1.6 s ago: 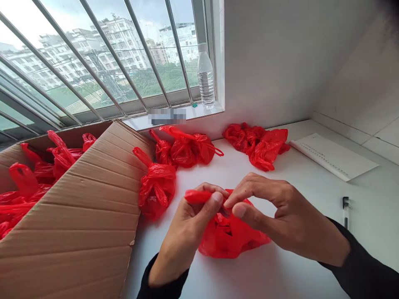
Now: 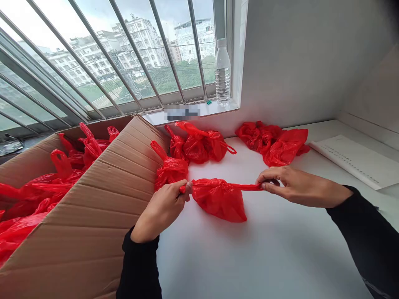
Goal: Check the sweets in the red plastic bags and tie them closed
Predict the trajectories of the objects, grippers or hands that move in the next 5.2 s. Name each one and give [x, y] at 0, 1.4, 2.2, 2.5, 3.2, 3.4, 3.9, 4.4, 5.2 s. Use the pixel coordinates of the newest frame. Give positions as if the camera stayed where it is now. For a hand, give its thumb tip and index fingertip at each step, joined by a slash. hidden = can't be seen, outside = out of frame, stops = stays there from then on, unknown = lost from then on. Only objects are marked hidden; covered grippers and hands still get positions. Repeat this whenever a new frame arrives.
red plastic bag of sweets: [219, 199] [200, 176] [228, 176] [244, 190] [234, 191] [240, 194] [233, 186] [231, 186] [254, 198]
left hand: [190, 187]/[189, 201] [203, 171]/[198, 159] [220, 191]/[238, 181] [236, 198]/[244, 182] [219, 177]/[218, 181] [233, 186]/[234, 176] [211, 171]/[209, 164] [201, 168]/[201, 176] [222, 188]/[227, 193]
right hand: [262, 187]/[261, 194] [242, 212]/[226, 192] [257, 171]/[249, 164] [249, 182]/[246, 179] [253, 177]/[254, 177] [246, 183]/[246, 182] [257, 172]/[254, 171] [264, 171]/[266, 170] unknown

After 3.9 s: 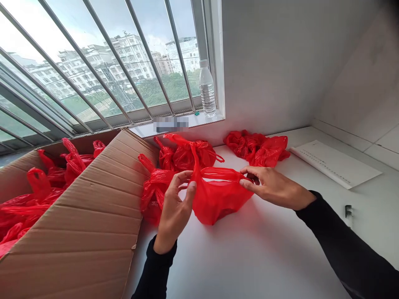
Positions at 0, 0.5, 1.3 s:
red plastic bag of sweets: [218, 196] [215, 196] [233, 209]
left hand: [197, 182]/[195, 176] [186, 181]/[186, 188] [204, 201]/[208, 205]
right hand: [241, 181]/[239, 179] [245, 180]/[249, 178] unknown

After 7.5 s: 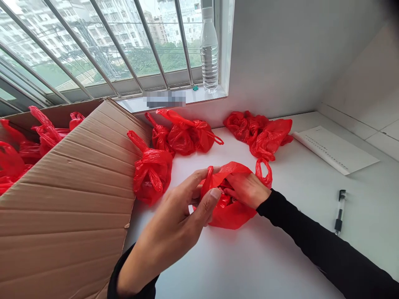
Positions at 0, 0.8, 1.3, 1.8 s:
left hand: [219, 194]/[220, 181] [214, 186]/[210, 189] [212, 183]/[212, 168] [212, 183]/[210, 167]

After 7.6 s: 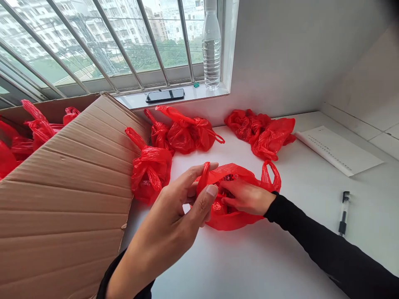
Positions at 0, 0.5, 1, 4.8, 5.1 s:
left hand: [218, 192]/[215, 192] [215, 192]/[214, 187] [214, 193]/[215, 184] [216, 189]/[210, 191] [215, 187]/[211, 184]
right hand: [225, 200]/[222, 200] [223, 194]/[220, 197] [224, 197]/[214, 194] [236, 205]/[228, 192] [239, 198]/[236, 195]

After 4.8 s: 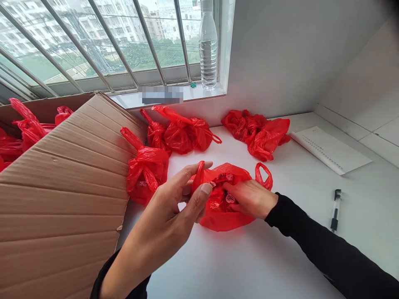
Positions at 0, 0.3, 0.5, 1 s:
left hand: [213, 188]/[207, 190] [212, 186]/[207, 183] [213, 187]/[205, 191] [212, 188]/[212, 180]
right hand: [233, 204]/[225, 191] [236, 197]/[232, 194] [235, 197]/[227, 192] [216, 195]/[206, 192]

